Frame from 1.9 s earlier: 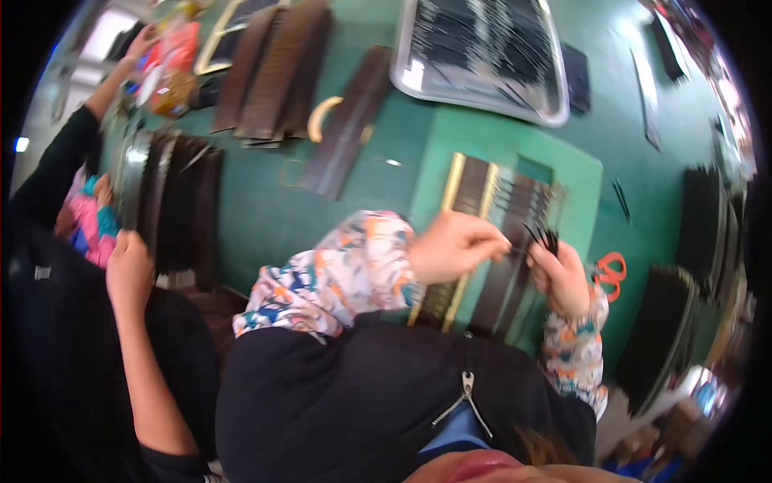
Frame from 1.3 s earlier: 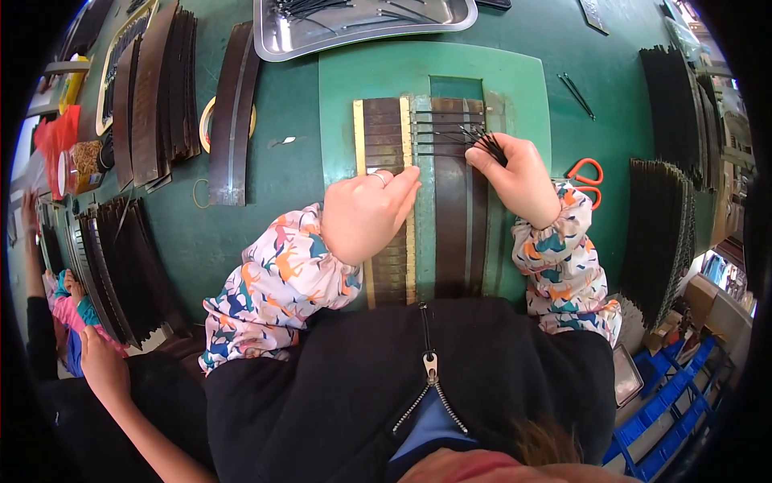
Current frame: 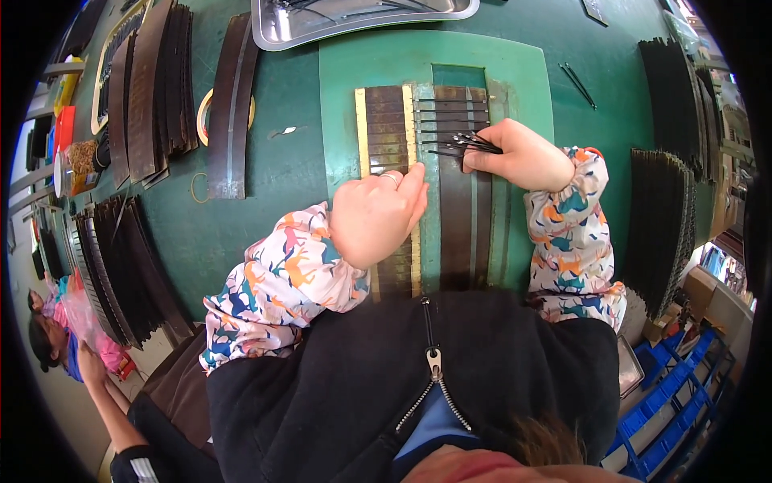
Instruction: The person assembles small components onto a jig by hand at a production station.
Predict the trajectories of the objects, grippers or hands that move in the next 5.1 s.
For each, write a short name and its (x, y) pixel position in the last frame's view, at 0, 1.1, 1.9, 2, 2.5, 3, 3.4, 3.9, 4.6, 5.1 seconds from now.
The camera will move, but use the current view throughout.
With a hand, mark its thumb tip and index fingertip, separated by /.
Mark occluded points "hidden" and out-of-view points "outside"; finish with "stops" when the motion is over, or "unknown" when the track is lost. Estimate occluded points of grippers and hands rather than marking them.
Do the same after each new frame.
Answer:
bundle of short black wires: (478, 144) (506, 149) (484, 173) (482, 171) (492, 149) (492, 148) (513, 158) (481, 158) (512, 148) (486, 172)
left hand: (419, 188)/(419, 169) (443, 186)/(440, 163) (427, 190)/(429, 193) (426, 192)/(427, 194) (419, 194)/(419, 180) (421, 192)/(423, 164) (421, 202)/(424, 180) (423, 207)/(423, 185) (420, 203)/(422, 174) (433, 193)/(435, 194)
right hand: (469, 160)/(472, 166) (491, 163)/(499, 170) (468, 190)/(471, 187) (471, 186)/(475, 185) (482, 158)/(490, 158) (483, 156)/(494, 153) (495, 163)/(505, 161) (469, 169)/(479, 162) (493, 160)/(507, 159) (472, 191)/(477, 190)

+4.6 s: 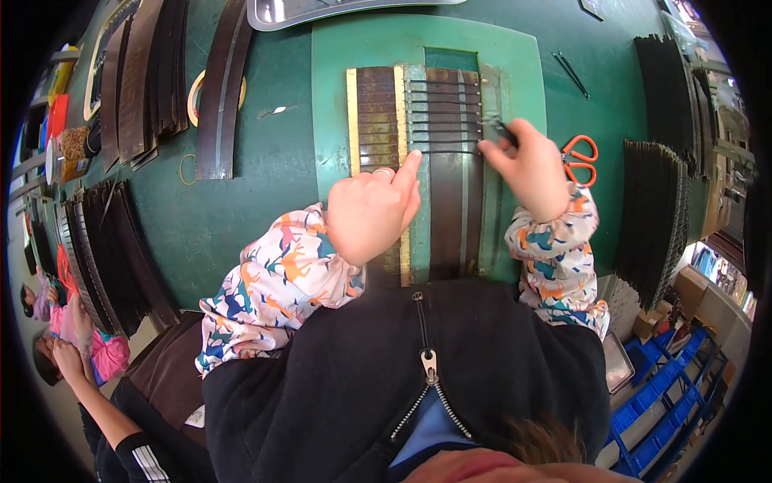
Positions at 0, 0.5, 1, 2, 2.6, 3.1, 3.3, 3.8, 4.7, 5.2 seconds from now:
bundle of short black wires: (504, 133) (478, 153) (479, 147) (469, 158) (482, 155) (486, 147) (454, 178) (471, 171) (472, 170) (477, 187)
left hand: (410, 184)/(414, 156) (424, 171)/(426, 174) (410, 192)/(406, 185) (412, 204)/(417, 185) (411, 201)/(419, 174) (414, 193)/(417, 161) (437, 197)/(436, 176) (410, 210)/(404, 204) (419, 212)/(417, 191) (404, 215)/(401, 207)
right hand: (486, 143)/(499, 143) (463, 171)/(469, 172) (468, 158)/(484, 163) (460, 168)/(471, 169) (470, 168)/(490, 168) (475, 161)/(487, 158) (462, 185)/(467, 176) (458, 182)/(469, 181) (483, 177)/(493, 177) (460, 195)/(472, 196)

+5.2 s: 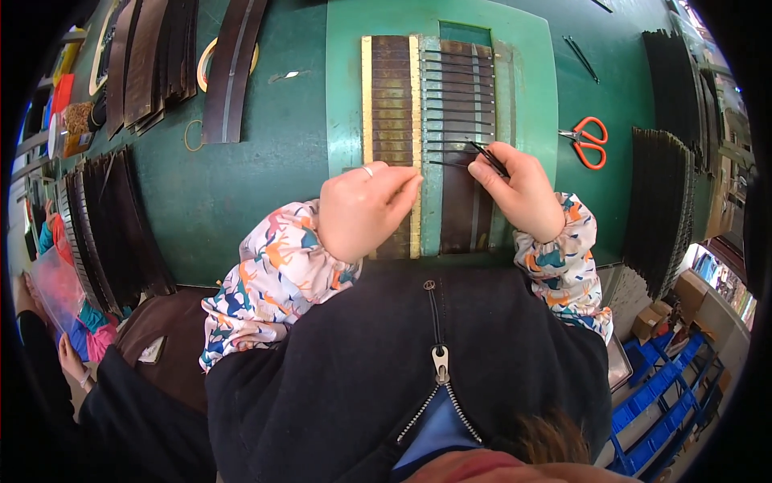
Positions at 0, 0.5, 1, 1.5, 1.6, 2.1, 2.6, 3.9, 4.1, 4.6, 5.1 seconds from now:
bundle of short black wires: (490, 158) (482, 150) (499, 140) (455, 165) (454, 165) (475, 161) (502, 155) (472, 188) (460, 185) (500, 180) (453, 210)
left hand: (416, 182)/(413, 173) (424, 190)/(429, 168) (425, 191)/(429, 167) (423, 201)/(426, 188) (423, 202)/(428, 186) (423, 196)/(430, 174) (423, 201)/(430, 182) (424, 222)/(429, 202) (423, 221)/(428, 201) (420, 220)/(428, 194) (435, 220)/(430, 206)
right hand: (473, 165)/(484, 169) (470, 159)/(484, 163) (503, 150)/(511, 159) (451, 172)/(461, 171) (449, 172)/(460, 170) (466, 170)/(480, 168) (502, 165)/(510, 167) (465, 189)/(473, 189) (453, 190)/(460, 187) (488, 187)/(505, 191) (456, 219)/(458, 215)

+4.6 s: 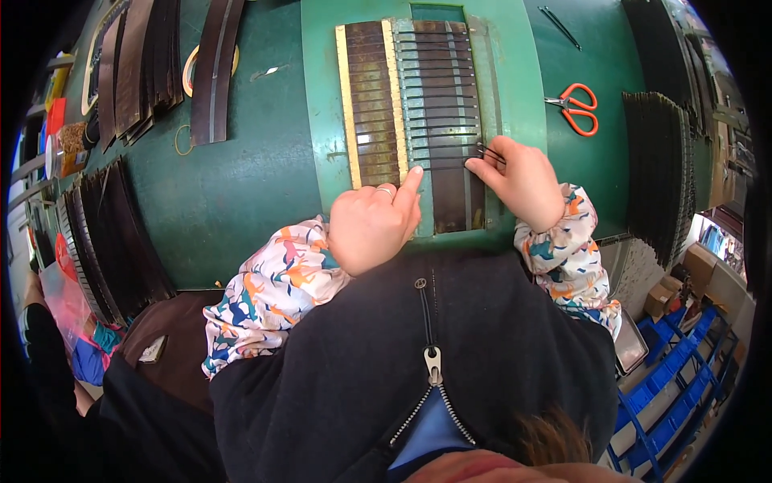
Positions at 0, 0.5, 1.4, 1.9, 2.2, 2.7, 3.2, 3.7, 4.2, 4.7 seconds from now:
bundle of short black wires: (491, 155) (443, 186) (487, 170) (442, 196) hidden hidden hidden hidden hidden hidden
small bunch of spare black wires: (560, 28) (560, 28) (560, 28) (560, 28) (560, 28) (560, 28) (552, 20) (471, 216) (477, 198) (475, 185)
left hand: (413, 202)/(418, 174) (425, 197)/(420, 185) (416, 208)/(418, 185) (413, 217)/(408, 203) (409, 215)/(408, 209) (415, 215)/(420, 193) (404, 214)/(414, 190) (420, 225)/(422, 204) (405, 225)/(407, 216) (415, 224)/(420, 208)
right hand: (479, 162)/(498, 165) (447, 194)/(449, 192) (477, 176)/(495, 173) (452, 206)/(462, 199) (451, 191)/(461, 193) (478, 179)/(499, 188) (563, 30)/(570, 24) (479, 201)/(477, 196) (466, 204)/(471, 204) (463, 194)/(479, 200)

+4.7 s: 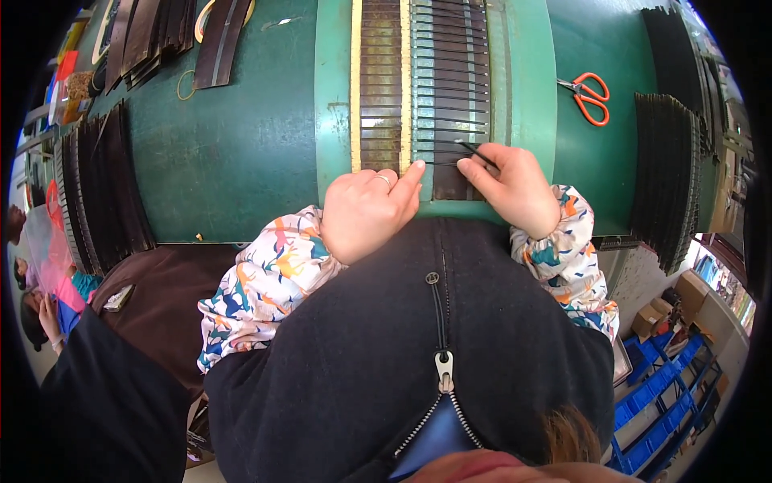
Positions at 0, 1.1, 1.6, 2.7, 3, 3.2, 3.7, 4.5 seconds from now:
small bunch of spare black wires: (478, 155) (474, 170) (484, 159) (447, 185) (446, 181) hidden hidden hidden
green tape roll: hidden hidden hidden hidden hidden hidden (256, 251) (341, 245)
left hand: (411, 191)/(418, 173) (401, 196)/(402, 190) (410, 197)/(421, 176) (408, 207)/(417, 187) (407, 202)/(415, 182) (283, 232)/(274, 218) (233, 236)/(248, 229) (347, 199)/(360, 201)
right hand: (465, 165)/(481, 174) (464, 178)/(473, 179) (468, 171)/(486, 177) (463, 181)/(477, 186) (484, 175)/(502, 187) (549, 165)/(551, 179) (413, 148)/(413, 141) (349, 145)/(359, 132)

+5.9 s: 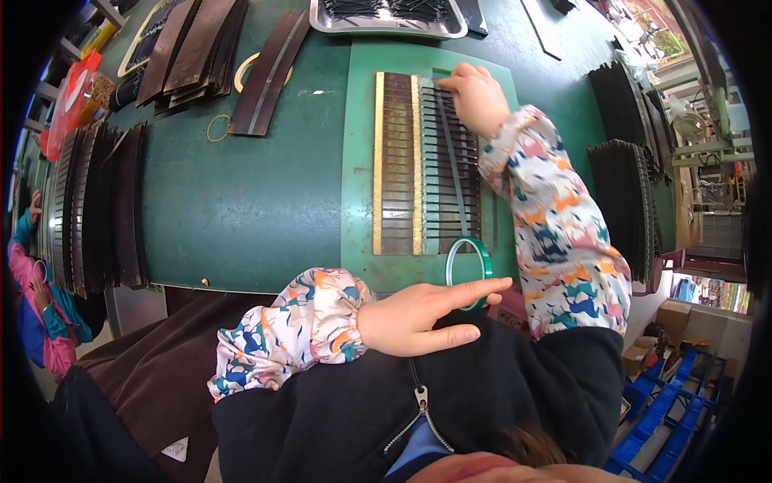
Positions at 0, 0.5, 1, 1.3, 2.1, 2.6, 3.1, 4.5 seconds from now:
green tape roll: (469, 273) (469, 270) (466, 269) (462, 266) (467, 263) (464, 261) (463, 306) (456, 296)
left hand: (473, 336)/(505, 276) (473, 338)/(504, 276) (474, 329)/(502, 268) (473, 328)/(501, 271) (480, 322)/(506, 268) (475, 315)/(498, 267) (469, 369)/(498, 335) (456, 294)/(475, 280)
right hand: (452, 96)/(442, 79) (459, 117)/(438, 99) (457, 136)/(438, 117) (450, 137)/(441, 127) (458, 173)/(442, 153) (455, 191)/(442, 171) (457, 209)/(443, 188) (490, 220)/(475, 198)

